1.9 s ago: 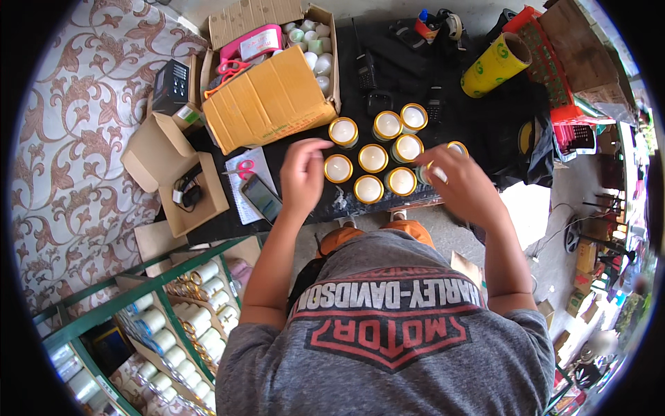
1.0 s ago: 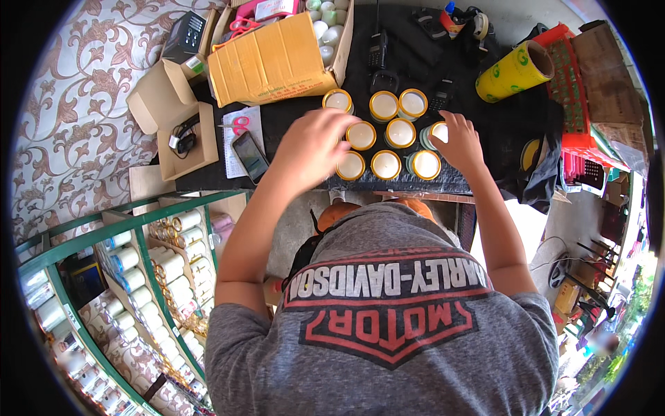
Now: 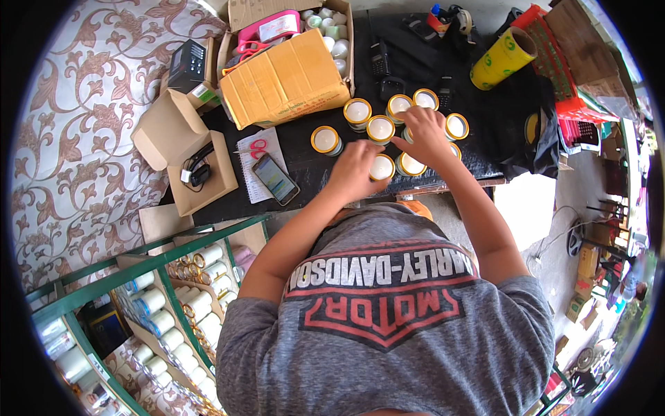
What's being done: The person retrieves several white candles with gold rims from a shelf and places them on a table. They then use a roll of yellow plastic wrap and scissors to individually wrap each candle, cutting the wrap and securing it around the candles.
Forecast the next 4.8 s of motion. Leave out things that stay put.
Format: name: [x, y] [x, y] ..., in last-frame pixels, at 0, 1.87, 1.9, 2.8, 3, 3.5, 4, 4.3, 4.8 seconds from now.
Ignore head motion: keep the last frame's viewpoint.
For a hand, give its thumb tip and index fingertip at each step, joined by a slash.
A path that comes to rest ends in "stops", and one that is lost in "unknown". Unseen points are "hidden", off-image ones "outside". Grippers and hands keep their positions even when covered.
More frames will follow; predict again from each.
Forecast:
white candle with gold rim: [400, 106] [401, 66] [401, 63] [411, 97] [407, 79] stops
white candle with gold rim: [425, 101] [425, 101] [425, 101] [425, 101] [425, 96] [427, 85] [433, 72] stops
white candle with gold rim: [325, 139] [325, 139] [325, 139] [325, 139] [325, 139] [325, 139] [327, 141] [332, 123] [331, 118]
white candle with gold rim: [380, 128] [389, 97] [390, 95] [380, 109] [387, 100] [388, 97] stops
white candle with gold rim: [380, 166] [357, 169] stops
left hand: [384, 178]/[380, 145] [392, 111]/[380, 82] [392, 108]/[380, 81] [384, 125]/[373, 96] [390, 117]/[380, 88] [391, 115]/[380, 83] [335, 154]/[336, 129] [338, 138]/[335, 108] [395, 156]/[396, 133]
right hand: [396, 143]/[400, 116] [402, 84]/[403, 57] [401, 80]/[402, 53] [417, 115]/[406, 87] [412, 102]/[406, 73] [433, 96]/[421, 72] [437, 140]/[434, 109] [423, 153]/[417, 113] [423, 146]/[421, 114]

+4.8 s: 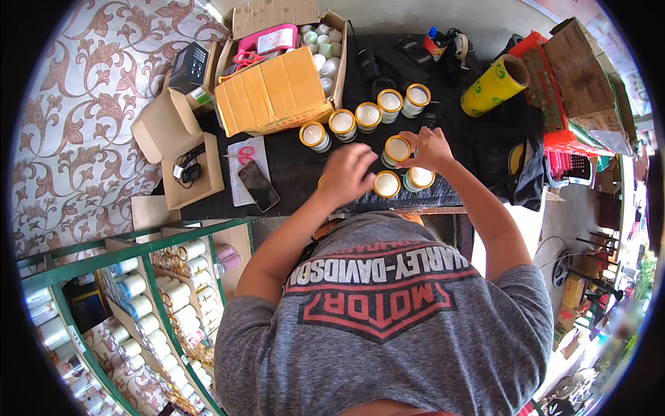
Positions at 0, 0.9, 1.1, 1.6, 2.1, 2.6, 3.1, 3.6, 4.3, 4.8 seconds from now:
white candle with gold rim: [397, 149] [383, 134] stops
white candle with gold rim: [332, 186] [332, 186] [338, 186] [348, 177] [344, 170] stops
white candle with gold rim: [421, 176] [421, 176] [421, 176] [421, 172] [428, 164] stops
yellow roll of plastic wrap: [495, 85] [495, 85] [495, 85] [495, 85] [495, 85] [495, 85] [489, 88] [522, 111] [366, 233] [384, 233]
left hand: [370, 176]/[372, 154] [339, 199]/[335, 171] [342, 199]/[340, 172] [346, 191]/[355, 164] [346, 184]/[349, 159] [349, 187]/[353, 162] [353, 194]/[341, 160] [353, 180]/[338, 154] [329, 237]/[329, 218] [326, 234]/[319, 228]
right hand: [400, 168]/[403, 136] [386, 150]/[385, 121] [390, 157]/[389, 127] [418, 184]/[412, 158] [390, 202]/[380, 169] [385, 181]/[377, 149] [493, 89]/[502, 82] [527, 128]/[542, 130] [418, 230]/[413, 225] [436, 212]/[426, 221]

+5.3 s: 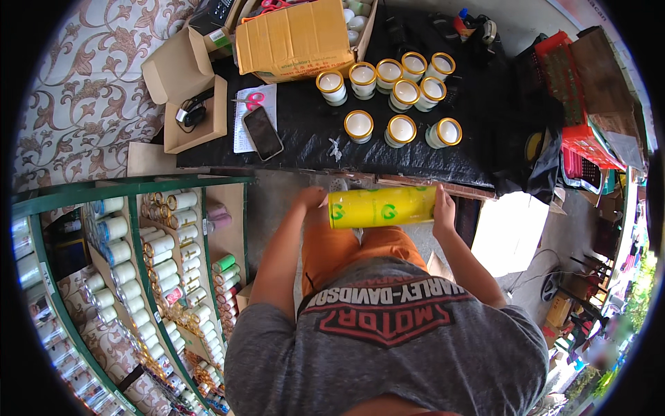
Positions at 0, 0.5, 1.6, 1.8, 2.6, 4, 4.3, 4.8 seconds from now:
yellow roll of plastic wrap: [382, 206] [377, 185] [373, 190] [372, 192] [367, 188] [327, 200] [345, 187] [363, 187]
left hand: [325, 189]/[323, 191] [341, 181]/[336, 170] [335, 183]/[331, 180] [335, 180]/[332, 178] [329, 176]/[326, 173] [344, 198]/[345, 193] [369, 185]/[371, 184] [405, 179]/[401, 177]
right hand: [440, 184]/[429, 193] [431, 172]/[422, 177] [417, 191]/[420, 191] [416, 192]/[419, 190] [402, 188]/[404, 186] [338, 184]/[332, 190] [361, 178]/[354, 170] [400, 188]/[402, 178]

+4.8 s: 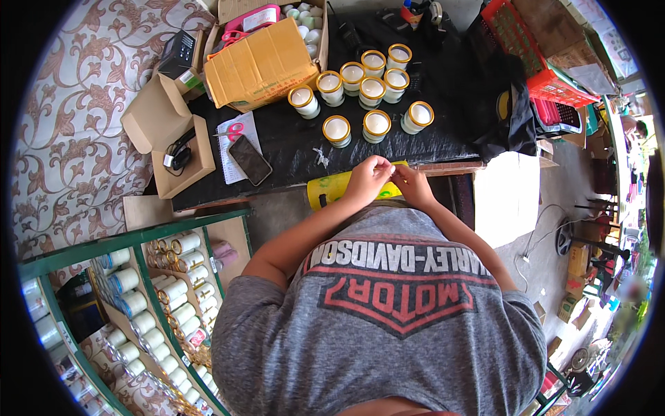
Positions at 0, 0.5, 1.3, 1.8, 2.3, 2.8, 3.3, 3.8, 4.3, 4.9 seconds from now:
white candle with gold rim: [419, 115] [419, 115] [419, 115] [419, 115] [419, 115] [419, 115] [419, 115] [410, 120] [407, 121] [406, 123]
yellow roll of plastic wrap: [355, 187] [369, 183] [380, 183] [379, 180] [384, 163] [384, 166] [384, 166] [387, 174] [386, 175] [371, 182]
left hand: [392, 169]/[388, 169] [340, 195]/[332, 175] [343, 190]/[341, 182] [316, 162]/[317, 161] [302, 126]/[302, 126] [317, 136]/[315, 134] [322, 154]/[321, 150] [351, 171]/[349, 167] [338, 169]/[338, 165] [324, 176]/[322, 173]
right hand: [390, 179]/[389, 169] [403, 165]/[397, 164] [420, 159]/[414, 160] [437, 160]/[431, 157] [452, 128]/[448, 125] [434, 117]/[428, 115] [447, 138]/[436, 138] [407, 135]/[410, 105] [401, 140]/[414, 108] [340, 146]/[334, 114]

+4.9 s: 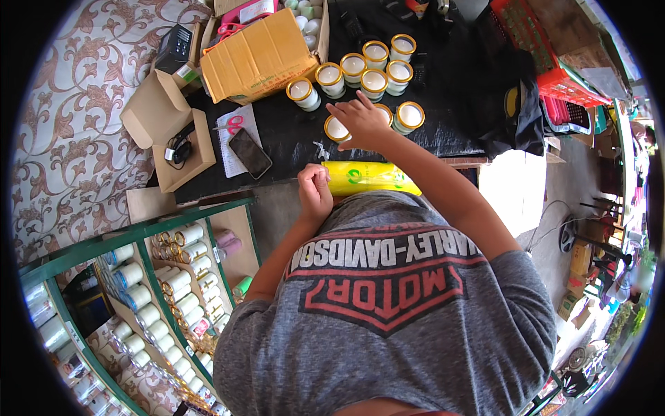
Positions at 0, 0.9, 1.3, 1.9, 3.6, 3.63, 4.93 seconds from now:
yellow roll of plastic wrap: [371, 179] [382, 172] [379, 156] [383, 170] [382, 165] stops
small pink-handled scissors: [231, 126] [231, 126] [231, 126] [231, 126] [234, 130] [236, 129] [446, 145]
left hand: [322, 174]/[320, 171] [294, 125]/[292, 125] [293, 106]/[291, 107] [328, 126]/[329, 130] [240, 128]/[230, 128] [241, 127]/[231, 128] [416, 170]/[419, 158]
right hand: [340, 141]/[332, 108] [446, 118]/[446, 121] [432, 90]/[431, 95] [420, 109]/[420, 116] [402, 126]/[402, 102] [402, 126]/[403, 102] [451, 158]/[451, 135]

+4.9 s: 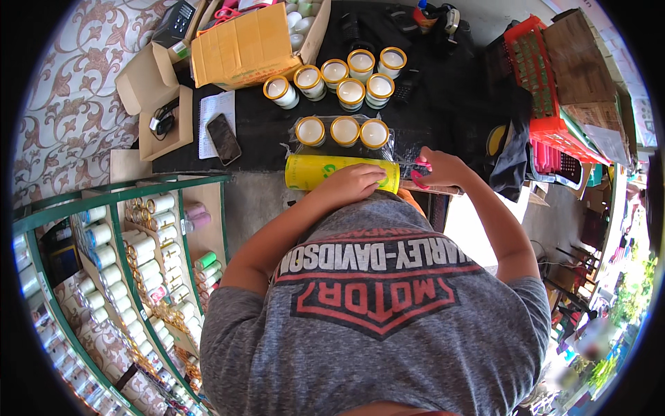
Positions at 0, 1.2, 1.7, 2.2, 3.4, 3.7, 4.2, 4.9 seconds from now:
yellow roll of plastic wrap: [342, 174] [341, 177] [340, 181] [341, 179] [342, 177] [337, 188] [432, 124] [433, 122]
small pink-handled scissors: [416, 170] [381, 170] [366, 176] [347, 176] [297, 177] [331, 199] [514, 188] [352, 185]
left hand: [376, 188]/[383, 177] [374, 192]/[383, 179] [370, 201]/[380, 191] [370, 195]/[387, 186] [375, 192]/[372, 173] [366, 204]/[366, 171] [453, 126]/[416, 88] [321, 132]/[331, 122]
right hand: [418, 183]/[425, 159] [384, 176]/[389, 164] [369, 185]/[379, 169] [351, 182]/[364, 167] [303, 183]/[313, 173] [338, 204]/[340, 194] [510, 189]/[505, 178] [350, 194]/[359, 191]

